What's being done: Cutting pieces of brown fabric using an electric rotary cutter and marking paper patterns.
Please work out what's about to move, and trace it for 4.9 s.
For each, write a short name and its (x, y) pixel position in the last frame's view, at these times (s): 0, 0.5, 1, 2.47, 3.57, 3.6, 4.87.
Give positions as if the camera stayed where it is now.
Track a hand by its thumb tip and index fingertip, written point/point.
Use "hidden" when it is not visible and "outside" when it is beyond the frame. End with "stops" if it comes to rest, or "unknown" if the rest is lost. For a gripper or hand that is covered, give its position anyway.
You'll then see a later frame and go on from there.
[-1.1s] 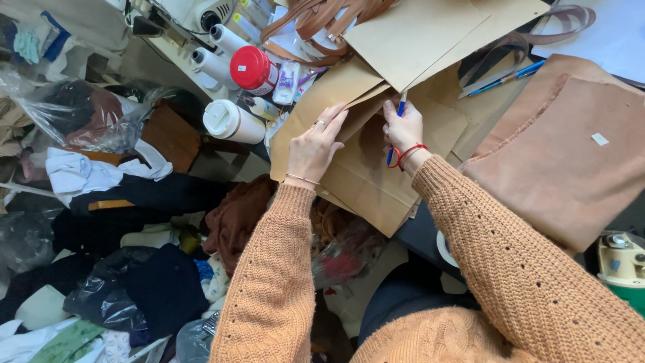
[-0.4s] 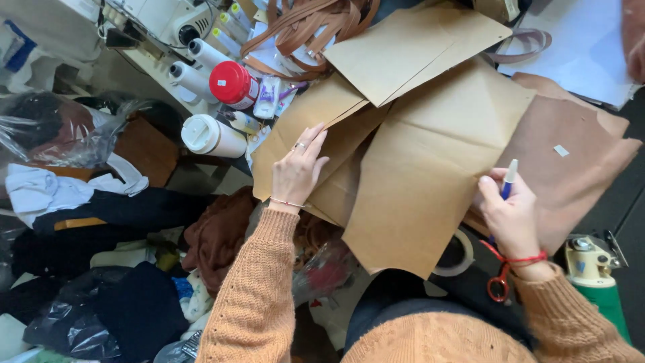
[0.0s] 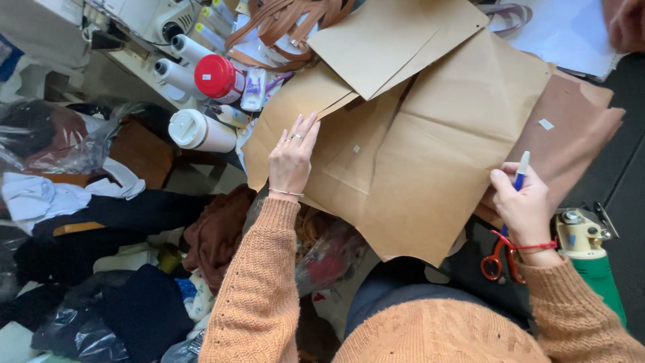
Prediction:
blue and white pen: (518, 182) (519, 182) (503, 167) hidden outside outside outside
long kraft paper pattern: (453, 149) (454, 160) (440, 137) outside outside outside outside
bunch of kraft paper patterns: (343, 86) (348, 93) (329, 61) outside stops
left hand: (308, 141)/(317, 120) (329, 129)/(333, 130) (304, 62)/(300, 66) outside outside outside (643, 288)/(625, 283)
right hand: (499, 174)/(499, 170) (496, 174)/(498, 169) (478, 155)/(481, 153) unknown

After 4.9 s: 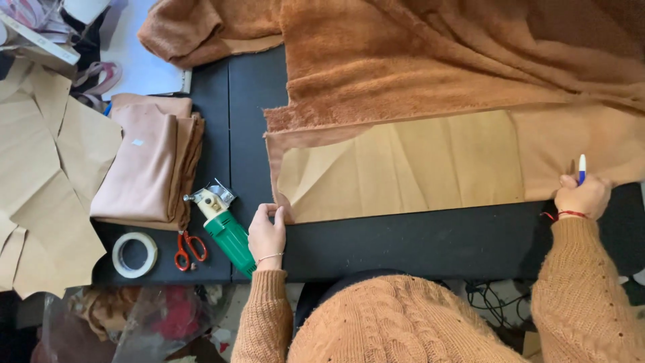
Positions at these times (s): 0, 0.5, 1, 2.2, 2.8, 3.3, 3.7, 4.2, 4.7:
blue and white pen: (580, 177) (612, 177) (557, 109) (551, 182) (543, 183) (584, 185) (531, 141) (536, 161) (560, 178)
long kraft paper pattern: (403, 166) (403, 166) (403, 166) (413, 159) (401, 158) (405, 152) (423, 141) stops
large brown fleece fabric: (443, 81) (433, 81) (438, 64) (423, 77) stops
left hand: (280, 210)/(276, 211) (276, 207)/(273, 208) (279, 141)/(274, 127) (354, 209)/(355, 188) (347, 203)/(348, 198) (464, 184)/(466, 158) (490, 154)/(500, 122) (497, 191)/(499, 125) (452, 191)/(446, 150)
right hand: (569, 177)/(577, 184) (611, 180)/(606, 181) (558, 119)/(556, 104) (529, 178)/(541, 170) (518, 184)/(530, 176) (588, 168)/(578, 171) (516, 133)/(521, 124) (523, 154)/(525, 146) (537, 169)/(537, 160)

